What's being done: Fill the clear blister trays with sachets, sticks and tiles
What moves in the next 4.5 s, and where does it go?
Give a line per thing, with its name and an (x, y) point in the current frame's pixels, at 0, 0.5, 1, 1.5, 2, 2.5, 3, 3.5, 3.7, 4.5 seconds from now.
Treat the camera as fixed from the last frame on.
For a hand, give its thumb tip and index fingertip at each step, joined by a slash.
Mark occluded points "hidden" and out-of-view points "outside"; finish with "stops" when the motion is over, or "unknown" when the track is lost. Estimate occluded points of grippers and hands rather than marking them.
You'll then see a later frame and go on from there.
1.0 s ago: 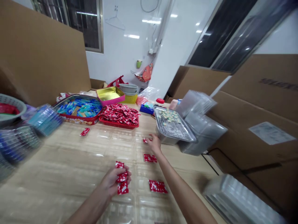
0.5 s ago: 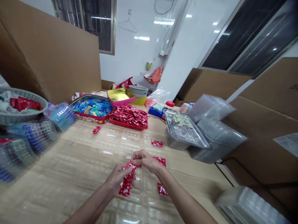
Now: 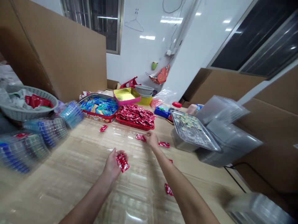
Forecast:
red and white sachet: hidden (124, 176) (144, 154) stops
red and white sachet: (103, 128) (103, 128) (103, 128) (105, 124) (139, 159) (142, 179) hidden hidden hidden (142, 179)
handful of red sachets: hidden hidden hidden hidden hidden hidden hidden (148, 116) (150, 116) (123, 140)
right hand: (144, 135)/(146, 135) (127, 175)/(129, 178) (148, 153)/(148, 154) (148, 152)/(147, 152) (143, 161)/(145, 160) (150, 182)/(150, 181) (145, 120)/(144, 115) (144, 113)/(142, 114) (145, 113)/(143, 112) (125, 141)/(127, 139)

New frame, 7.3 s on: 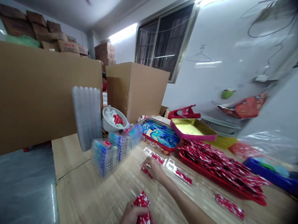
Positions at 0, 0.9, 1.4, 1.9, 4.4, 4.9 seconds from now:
handful of red sachets: (142, 207) outside outside outside hidden hidden
red and white sachet: hidden outside (180, 197) stops
left hand: (148, 211)/(146, 210) outside outside outside unknown
right hand: (145, 168)/(143, 168) outside (193, 201)/(193, 200) outside (209, 155)/(205, 146) unknown

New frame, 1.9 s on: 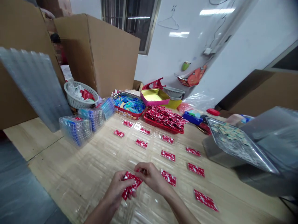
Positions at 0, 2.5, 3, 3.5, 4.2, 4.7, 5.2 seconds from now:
large handful of red sachets: hidden hidden hidden (146, 123) (77, 183) (59, 196) (53, 217)
red and white sachet: hidden hidden hidden hidden hidden (98, 155) (94, 165)
right hand: (136, 175)/(134, 177) (161, 112)/(160, 106) unknown

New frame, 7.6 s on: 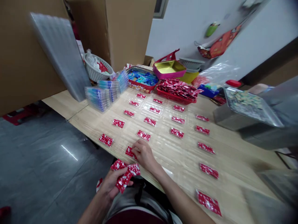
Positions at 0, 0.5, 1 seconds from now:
large handful of red sachets: (124, 174) (135, 175) (147, 177)
right hand: (134, 149)/(132, 151) (161, 177)/(159, 179) (173, 171)/(170, 175)

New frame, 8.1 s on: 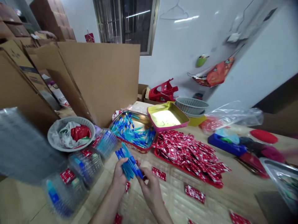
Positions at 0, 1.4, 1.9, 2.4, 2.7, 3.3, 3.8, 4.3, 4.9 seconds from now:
bunch of blue sticks: (128, 162) (106, 202) (109, 205) (106, 216) (104, 223) (97, 221) outside outside outside
blue and teal stick: (135, 165) (132, 150) stops
blue and teal stick: hidden hidden (117, 206) (114, 192) (130, 170) (127, 170) stops
blue and teal stick: hidden hidden hidden hidden hidden (104, 213) (110, 206) (119, 190) hidden
left hand: (128, 157)/(132, 156) (108, 206)/(112, 193) (111, 201)/(114, 195) unknown
right hand: (138, 174)/(136, 164) (137, 152)/(136, 153) (114, 212)/(116, 206) (118, 204)/(118, 207) (131, 174)/(129, 171) outside (114, 210)/(116, 209) (120, 189)/(122, 188) outside

